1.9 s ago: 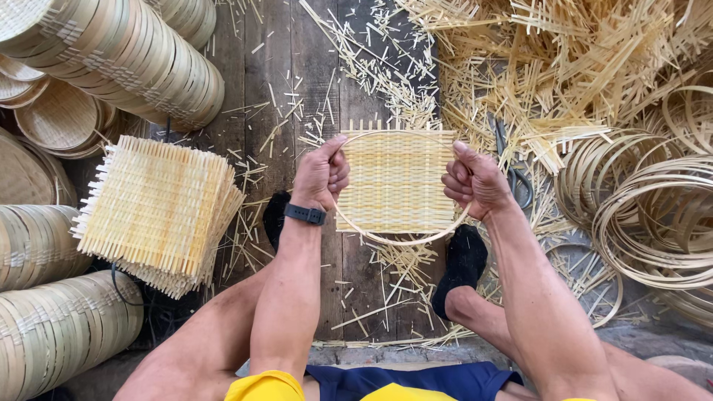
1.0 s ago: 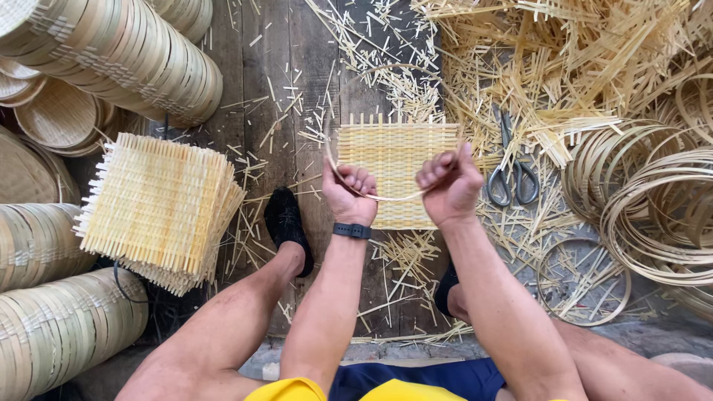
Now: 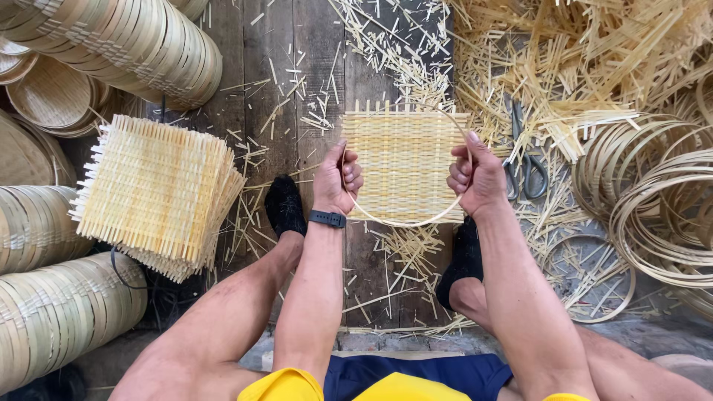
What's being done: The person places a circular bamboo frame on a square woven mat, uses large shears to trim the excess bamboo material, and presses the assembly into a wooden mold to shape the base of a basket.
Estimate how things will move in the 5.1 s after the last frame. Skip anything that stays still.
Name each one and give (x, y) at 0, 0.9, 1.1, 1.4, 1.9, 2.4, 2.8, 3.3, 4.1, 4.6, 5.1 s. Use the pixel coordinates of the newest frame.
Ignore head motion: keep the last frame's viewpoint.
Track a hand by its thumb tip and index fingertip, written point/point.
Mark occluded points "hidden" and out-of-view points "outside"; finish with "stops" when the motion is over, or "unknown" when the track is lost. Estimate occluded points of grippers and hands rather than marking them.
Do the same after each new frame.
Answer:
circular bamboo hoop: (405, 164) (397, 168) (396, 168) (397, 167) (398, 171) (396, 173) (400, 163) (398, 162) (395, 169) (394, 172) (395, 180)
woven bamboo mat: (403, 166) (403, 166) (403, 166) (403, 166) (403, 166) (403, 166) (399, 152) (399, 151) (396, 161) (396, 166) (402, 186)
left hand: (340, 141)/(347, 158) (349, 170)/(344, 160) (349, 169)/(342, 159) (349, 168)/(343, 159) (352, 171)/(345, 163) (349, 169)/(345, 164) (397, 123)/(396, 112) (396, 115)/(394, 113) (393, 119)/(390, 125) (391, 119)/(386, 128) (381, 201)/(386, 194)
right hand: (473, 132)/(460, 154) (444, 164)/(450, 155) (443, 163)/(449, 155) (443, 162)/(450, 155) (443, 166)/(450, 159) (441, 167)/(449, 159) (368, 210)/(370, 169) (382, 164)/(385, 147) (416, 118)/(419, 125) (424, 121)/(429, 120) (545, 176)/(551, 180)

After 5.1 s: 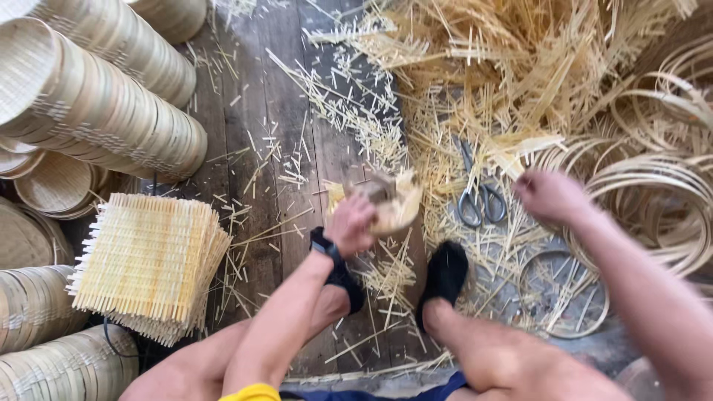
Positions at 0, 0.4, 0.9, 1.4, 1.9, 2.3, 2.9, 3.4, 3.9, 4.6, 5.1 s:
circular bamboo hoop: (379, 205) (367, 210) (372, 188) (378, 200) (385, 201) stops
woven bamboo mat: (381, 209) (367, 209) (372, 186) (379, 199) (385, 200) stops
round wooden mold: (377, 194) (366, 209) (373, 187) (379, 199) (387, 201) (391, 201) (389, 206) stops
large metal shears: (475, 185) (478, 178) (485, 186) (429, 213) (441, 199) (443, 191) (431, 189) stops
left hand: (368, 225)/(371, 218) (372, 228)/(346, 202) (390, 208)/(383, 175) (397, 209)/(366, 171) (404, 216)/(380, 173) (406, 217)/(390, 174) (393, 229)/(400, 176) (394, 220)/(384, 172) (378, 225)/(400, 181) (396, 223)/(372, 176) (384, 232)/(392, 179)
right hand: (514, 188)/(522, 191) (476, 215)/(501, 201) (469, 213)/(471, 208) (417, 211)/(419, 221) (442, 216)/(464, 200) (447, 203)/(465, 190) (453, 189)/(459, 189) (449, 195)/(465, 191) (453, 196)/(465, 188) (452, 192)/(460, 189) (447, 197)/(463, 192)

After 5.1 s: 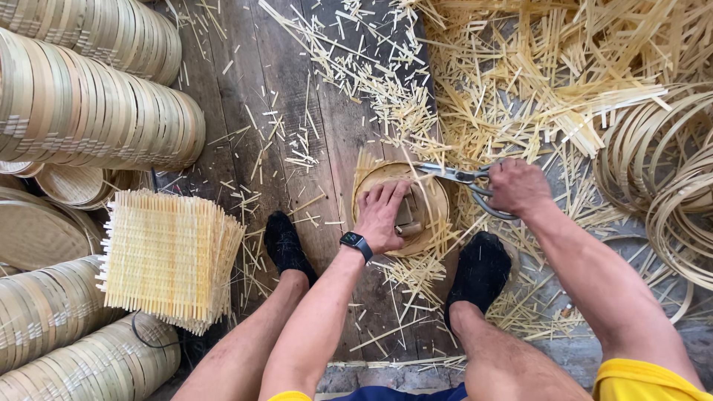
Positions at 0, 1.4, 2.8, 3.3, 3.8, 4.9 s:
circular bamboo hoop: (401, 208) (398, 208) (402, 216) (410, 222) (412, 221) (405, 197)
woven bamboo mat: (401, 208) (398, 208) (402, 216) (410, 222) (412, 221) (405, 197)
round wooden mold: (403, 209) (399, 208) (402, 218) (408, 226) (409, 224) (406, 195)
large metal shears: (466, 178) (458, 179) (478, 175) (515, 150) stops
left hand: (401, 239)/(407, 179) (424, 225)/(406, 175) (418, 237)/(431, 211) (405, 180)/(402, 174) (369, 170)/(368, 172) (383, 226)/(388, 228)
right hand: (481, 188)/(503, 179) (475, 193)/(494, 177) (492, 185)/(509, 188) (448, 208)/(454, 202) (450, 211)/(462, 205) (437, 216)/(436, 223)

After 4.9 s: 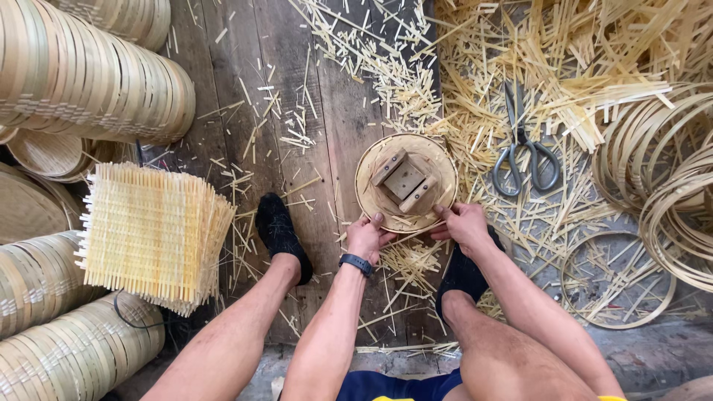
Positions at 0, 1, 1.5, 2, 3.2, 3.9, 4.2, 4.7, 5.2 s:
circular bamboo hoop: (405, 184) (420, 176) (369, 202) outside hidden hidden hidden hidden hidden
woven bamboo mat: (405, 184) (420, 170) (369, 202) outside hidden hidden hidden hidden hidden
round wooden mold: (404, 183) (428, 188) (452, 195) (451, 198) (387, 181) stops
woven bamboo mat: (146, 232) (146, 232) (146, 232) (146, 232) (132, 229) (143, 229) (148, 222) (136, 227) (248, 161)
left hand: (379, 213)/(384, 215) (389, 177)/(393, 162) (325, 199)/(327, 204) (315, 136)/(330, 145) (189, 241)/(142, 237) (93, 275)/(76, 281) (156, 272)/(152, 278) (114, 275)/(119, 280) (181, 199)/(156, 193)
right hand: (436, 206)/(434, 213) (436, 192)/(430, 180) (486, 198)/(455, 191) (484, 204)/(461, 189) (430, 197)/(422, 194) (428, 194)/(421, 193) (432, 198)/(425, 197) (429, 193)/(422, 194) (466, 175)/(455, 173)

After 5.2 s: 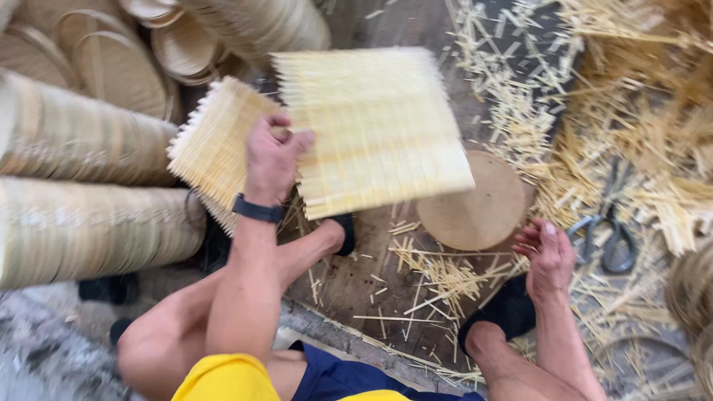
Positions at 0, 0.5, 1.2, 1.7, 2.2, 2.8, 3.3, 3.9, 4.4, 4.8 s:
woven bamboo mat: (373, 130) (480, 207) (479, 206) (481, 198) (492, 195) (481, 202) stops
circular bamboo hoop: (635, 373) (635, 373) (635, 373) (635, 373) outside outside (620, 282) (606, 307) (577, 254) (543, 239)
left hand: (310, 136)/(292, 123) (424, 195)/(424, 185) (451, 215)/(456, 177) (453, 250)/(488, 215) (465, 254)/(500, 218) (559, 192)/(564, 176) (514, 207)/(526, 219) (514, 180)/(503, 222) (487, 170)/(487, 190) (465, 157)/(462, 178)
right hand: (550, 228)/(536, 223) (528, 232)/(534, 230) (525, 231)/(532, 228) (539, 233)/(546, 231) (616, 398)/outside (681, 336)/(668, 323) (566, 217)/(590, 204) (527, 217)/(538, 209) (609, 229)/(589, 249) (616, 225)/(577, 237)

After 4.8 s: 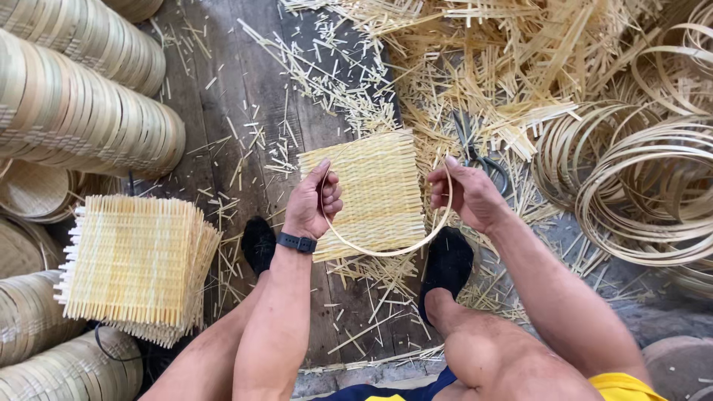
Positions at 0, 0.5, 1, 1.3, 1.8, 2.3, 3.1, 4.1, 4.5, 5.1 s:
woven bamboo mat: (362, 194) (362, 194) (362, 194) (362, 194) (362, 194) (362, 194) (367, 190) (371, 192) (370, 200) (348, 185)
circular bamboo hoop: (385, 198) (356, 190) (359, 196) (359, 195) (361, 198) (362, 201) (360, 195) (361, 189) (362, 188) (344, 180)
left hand: (323, 162)/(330, 180) (292, 159)/(298, 178) (322, 196)/(317, 191) (326, 205)/(317, 196) (326, 205)/(318, 198) (328, 207)/(320, 201) (353, 171)/(343, 154) (355, 153)/(352, 152) (354, 153)/(353, 158) (352, 164)/(337, 146)
right hand: (452, 158)/(434, 181) (423, 172)/(412, 163) (410, 182)/(413, 171) (410, 182)/(411, 171) (411, 182)/(413, 176) (412, 184)/(416, 177) (353, 246)/(344, 193) (358, 196)/(354, 174) (371, 154)/(371, 158) (474, 133)/(487, 134)

